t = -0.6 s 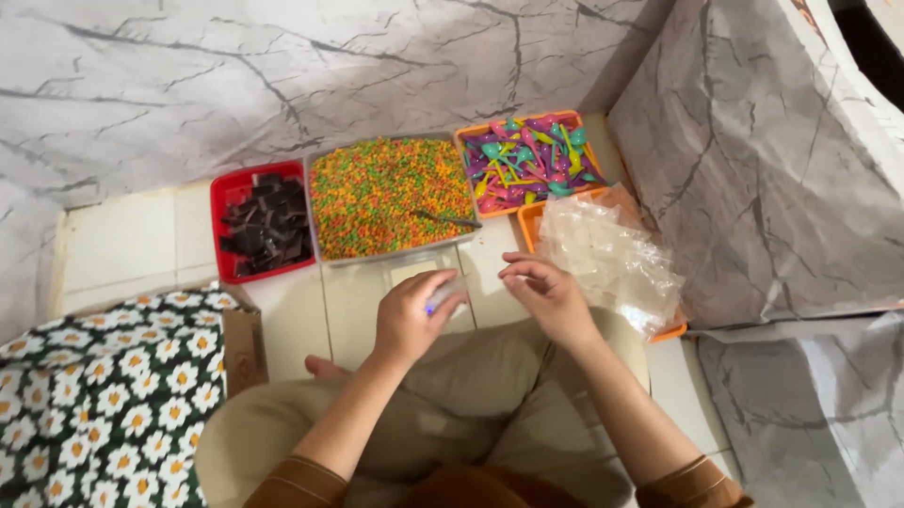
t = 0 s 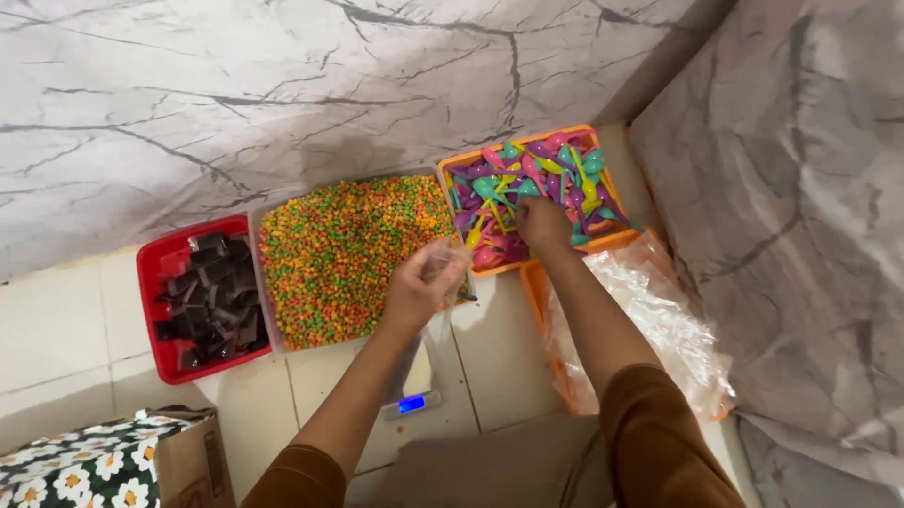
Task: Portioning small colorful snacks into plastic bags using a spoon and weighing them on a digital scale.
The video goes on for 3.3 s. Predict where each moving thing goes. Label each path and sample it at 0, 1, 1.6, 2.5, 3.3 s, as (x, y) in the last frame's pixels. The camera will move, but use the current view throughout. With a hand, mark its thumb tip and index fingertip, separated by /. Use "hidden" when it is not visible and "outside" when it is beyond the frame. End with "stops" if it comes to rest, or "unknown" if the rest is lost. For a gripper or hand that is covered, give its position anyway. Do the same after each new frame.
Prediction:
small clear plastic bag: (446, 265) (465, 286) (404, 446) (308, 335) (337, 325)
small teal plastic spoon: hidden (481, 279) (405, 308) (305, 346) hidden
metal spoon: (463, 295) (463, 295) (463, 295) (422, 290) (403, 284)
left hand: (462, 265)/(448, 243) (483, 299)/(456, 248) (437, 479)/(392, 421) (333, 335)/(297, 313) (359, 334)/(315, 302)
right hand: (519, 215)/(518, 213) (519, 282)/(510, 269) (426, 444)/(419, 425) (447, 290)/(446, 279) (441, 264)/(432, 271)

